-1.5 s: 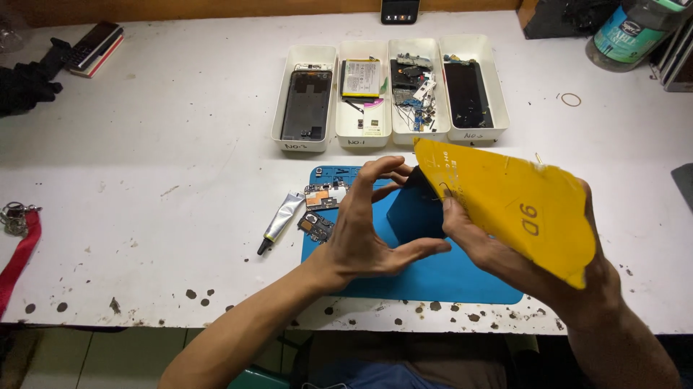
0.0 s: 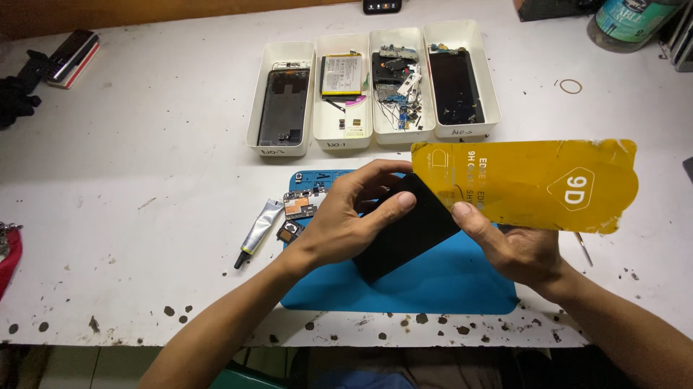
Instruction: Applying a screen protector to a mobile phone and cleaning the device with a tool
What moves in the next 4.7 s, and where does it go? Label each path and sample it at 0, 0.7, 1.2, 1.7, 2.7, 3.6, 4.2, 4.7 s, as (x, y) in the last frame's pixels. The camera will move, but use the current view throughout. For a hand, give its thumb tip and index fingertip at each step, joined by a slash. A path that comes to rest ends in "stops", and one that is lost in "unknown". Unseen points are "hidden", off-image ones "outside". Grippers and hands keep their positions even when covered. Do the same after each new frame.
black smartphone: (403, 229) (393, 228) (393, 235) (391, 239) (391, 242) (386, 224) (361, 251) (375, 282)
yellow 9D screen protector sheet: (522, 186) (510, 177) (498, 179) (490, 181) (507, 193) (486, 129) (406, 103) (502, 197)
small curled black adhesive strand: (459, 197) (449, 190) (453, 194) (453, 202) hidden (569, 192) stops
left hand: (410, 194)/(419, 164) (409, 181)/(420, 161) (415, 187)/(426, 176) (411, 189)/(422, 181) (413, 191)/(424, 177) (382, 165)/(396, 154) (402, 187)/(417, 188) (431, 230)/(433, 229)
right hand: (446, 205)/(458, 186) (569, 245)/(601, 245) (493, 213)/(456, 198) (456, 218)/(463, 224) (555, 257)/(551, 233) (593, 197)/(589, 170) (433, 219)/(433, 132) (445, 256)/(431, 237)

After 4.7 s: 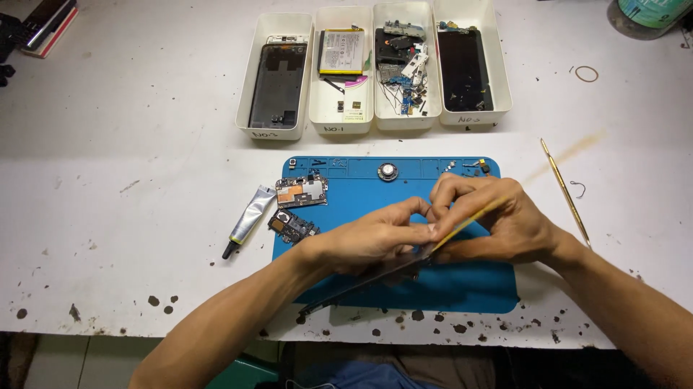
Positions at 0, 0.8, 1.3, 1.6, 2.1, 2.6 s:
black smartphone: (370, 281) (387, 232) (367, 224) stops
yellow 9D screen protector sheet: (511, 194) (537, 262) (480, 242) stops
left hand: (432, 227)/(434, 224) (407, 267)/(425, 187) (389, 241)/(414, 204) (390, 245)/(421, 208) (408, 248)/(411, 195) (415, 252)/(414, 198)
right hand: (447, 257)/(433, 236) (484, 212)/(457, 146) (445, 237)/(438, 231) (440, 236)/(439, 235) (441, 231)/(448, 232) (439, 237)/(439, 229)

